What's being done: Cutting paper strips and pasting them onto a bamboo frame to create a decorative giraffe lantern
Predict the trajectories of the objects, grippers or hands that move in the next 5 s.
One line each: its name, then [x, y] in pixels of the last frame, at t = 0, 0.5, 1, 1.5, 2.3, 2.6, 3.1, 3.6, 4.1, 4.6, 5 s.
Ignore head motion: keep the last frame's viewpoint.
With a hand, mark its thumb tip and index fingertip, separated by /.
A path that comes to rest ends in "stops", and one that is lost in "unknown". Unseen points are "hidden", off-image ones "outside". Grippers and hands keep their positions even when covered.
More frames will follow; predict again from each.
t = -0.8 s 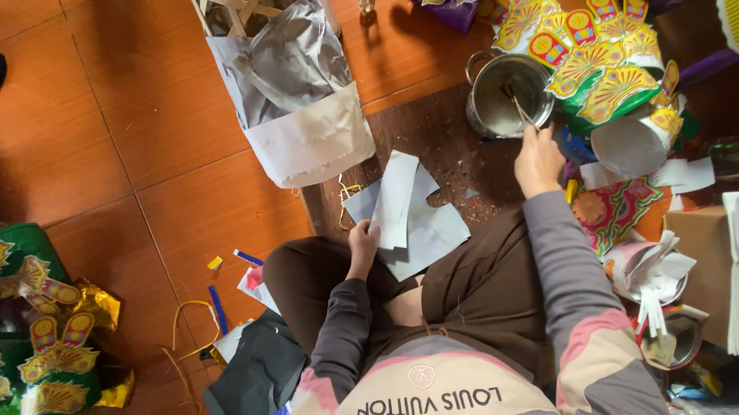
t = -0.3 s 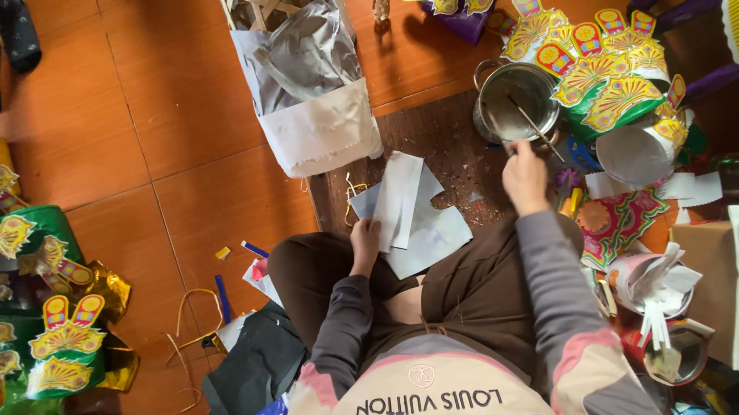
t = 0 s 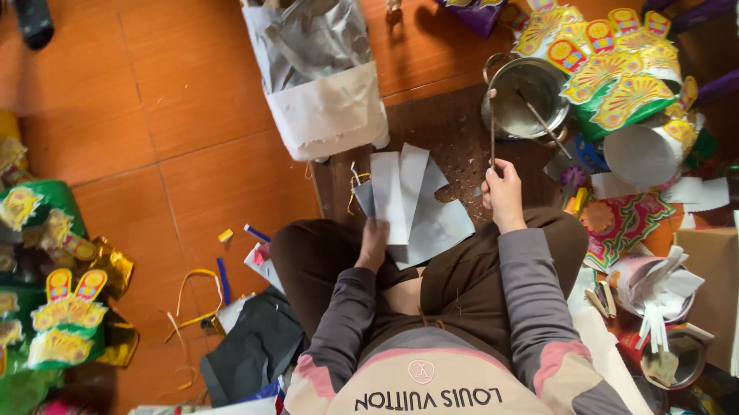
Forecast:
wooden glue stick: [493, 134] [505, 128] [404, 196] [406, 220] [429, 232] [387, 184] [392, 186] [404, 184] [538, 120] [508, 123] [508, 123]
white paper strip with serrated edge: [388, 197] [382, 194] [382, 192] [382, 193] [381, 192] [385, 199] [384, 202] [384, 202] [385, 206] [386, 221] [369, 214]
left hand: [387, 219]/[386, 217] [386, 214]/[385, 210] [391, 219]/[389, 214] [390, 216]/[392, 216] [386, 216]/[384, 219] [390, 221]/[387, 225] [388, 224]/[386, 227] [388, 224]/[385, 226] [401, 236]/[392, 222] [373, 212]/[368, 205] [357, 217]/[353, 212]
right hand: [490, 169]/[491, 160] [498, 172]/[490, 161] [418, 216]/[410, 201] [422, 240]/[411, 225] [446, 263]/[439, 245] [404, 214]/[393, 197] [413, 217]/[401, 199] [421, 215]/[409, 192] [514, 174]/[512, 150] [407, 226]/[405, 226] [396, 225]/[389, 207]

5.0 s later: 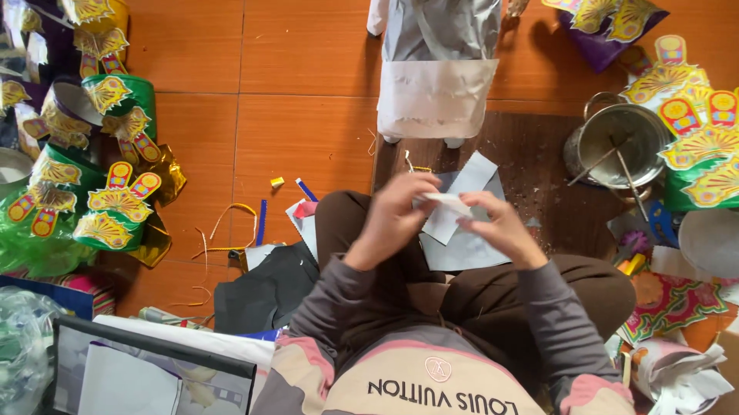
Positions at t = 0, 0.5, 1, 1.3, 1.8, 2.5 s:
white paper strip with serrated edge: [443, 203] [451, 42] [446, 62] [441, 60] [442, 53] [435, 65]
left hand: [436, 202]/[435, 195] [343, 35]/[352, 68] [372, 38]/[379, 64] [383, 36]/[391, 44] [370, 57]/[377, 31] [384, 70]/[385, 53]
right hand: [461, 223]/[461, 203] [550, 30]/[534, 63] [506, 46]/[495, 76] [499, 32]/[502, 26] [515, 63]/[519, 22] [485, 87]/[490, 45]

